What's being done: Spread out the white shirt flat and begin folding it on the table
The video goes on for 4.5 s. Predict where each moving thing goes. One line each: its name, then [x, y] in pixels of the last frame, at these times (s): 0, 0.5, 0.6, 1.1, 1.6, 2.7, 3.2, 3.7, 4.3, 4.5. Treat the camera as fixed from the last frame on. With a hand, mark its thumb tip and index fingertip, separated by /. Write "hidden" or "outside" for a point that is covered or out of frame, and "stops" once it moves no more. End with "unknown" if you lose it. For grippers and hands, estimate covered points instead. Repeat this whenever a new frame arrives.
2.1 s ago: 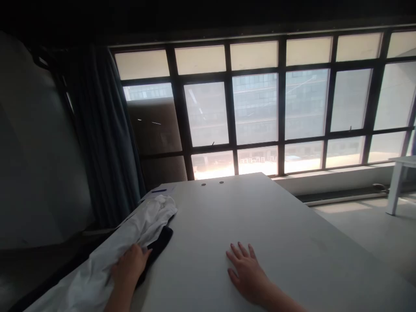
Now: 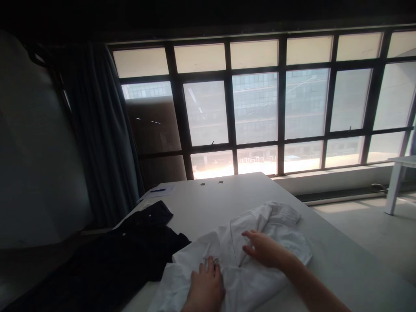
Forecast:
white long-sleeved shirt: [231, 260] [241, 256] [247, 252] [260, 256] [243, 251] [239, 266] [235, 272] [241, 270] stops
right hand: [246, 248]/[243, 236] [250, 268]/[236, 254] [254, 263]/[239, 252] [272, 233]/[268, 233] [250, 281]/[245, 275] [256, 266]/[259, 268] unknown

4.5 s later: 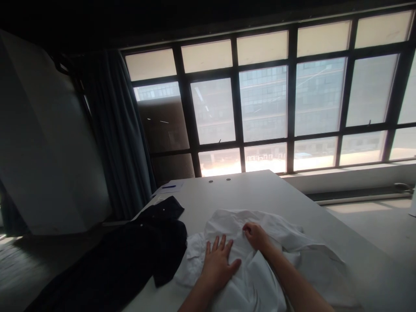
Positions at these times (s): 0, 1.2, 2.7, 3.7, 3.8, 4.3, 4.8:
white long-sleeved shirt: [250, 263] [224, 243] [231, 243] [235, 242] [238, 241] [243, 240] [247, 241]
left hand: [239, 261]/[232, 240] [260, 302]/[260, 277] outside/[245, 249] [241, 259]/[239, 254] [247, 272]/[244, 251] outside/[254, 262] [243, 266]/[239, 244]
right hand: [248, 232]/[243, 231] [252, 233]/[248, 223] [266, 234]/[265, 224] [303, 238]/[302, 240] [305, 237]/[300, 232] [271, 255]/[266, 241] [269, 241]/[266, 238]

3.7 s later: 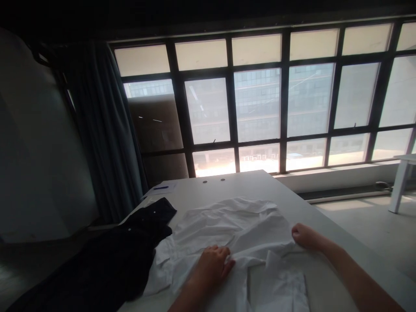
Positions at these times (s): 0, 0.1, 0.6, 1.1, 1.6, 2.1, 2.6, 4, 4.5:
white long-sleeved shirt: [228, 244] [231, 244] [236, 243] [240, 243] [256, 234] [238, 234] [241, 229] [238, 226] [235, 225]
left hand: [234, 263]/[231, 257] [239, 276]/[236, 253] outside/[246, 265] [235, 269]/[231, 247] [228, 264]/[221, 242] [201, 241]/[196, 236] [208, 245]/[198, 234] [218, 257]/[215, 239] [211, 250]/[207, 234]
right hand: [295, 238]/[294, 240] [297, 237]/[292, 232] [263, 258]/[258, 243] [261, 242]/[259, 239] [277, 232]/[278, 223] [262, 239]/[263, 230] [268, 232]/[270, 231] [263, 242]/[263, 231] [263, 243]/[261, 235]

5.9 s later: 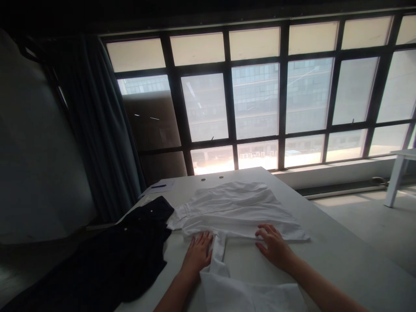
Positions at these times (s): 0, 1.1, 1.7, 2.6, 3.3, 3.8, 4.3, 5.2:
white long-sleeved shirt: [233, 217] [234, 216] [234, 213] [235, 217] [241, 230] [240, 236] stops
left hand: [210, 251]/[213, 238] [212, 247]/[204, 232] [209, 267]/[207, 235] [230, 277]/[227, 245] [240, 280]/[238, 248] [205, 270]/[201, 236] [221, 253]/[222, 236] [206, 244]/[203, 231]
right hand: [259, 244]/[256, 237] outside [257, 236]/[256, 229] [263, 241]/[259, 231] [236, 274]/[232, 249] [279, 230]/[276, 220] [247, 260]/[240, 236] [268, 232]/[267, 220]

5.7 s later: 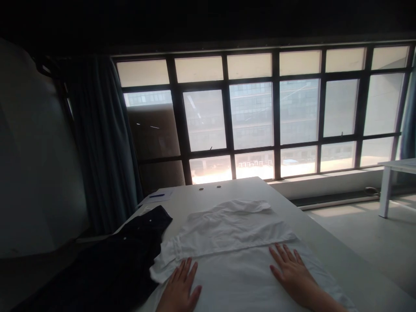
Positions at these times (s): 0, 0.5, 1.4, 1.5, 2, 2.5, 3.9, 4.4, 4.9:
white long-sleeved shirt: [237, 260] [237, 265] [235, 268] [238, 271] [238, 266] [226, 270] [241, 275] [242, 276] [247, 282]
right hand: [271, 267]/[270, 250] [271, 289]/[266, 287] [290, 264]/[289, 256] [296, 269]/[298, 270] [279, 231]/[278, 235] unknown

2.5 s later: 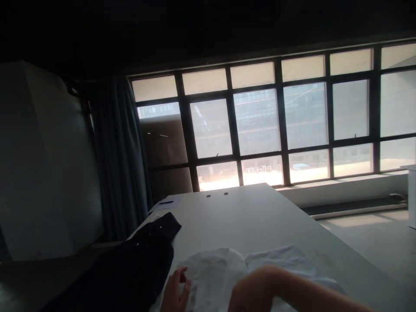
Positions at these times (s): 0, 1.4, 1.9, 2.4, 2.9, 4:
white long-sleeved shirt: [234, 279] [250, 286] [251, 287] [256, 293] [254, 287] [254, 289]
left hand: [188, 281]/[188, 270] [221, 254]/[227, 253] [223, 262]/[225, 261] [222, 269]/[228, 263] [219, 253]/[222, 253] [224, 262]/[222, 253]

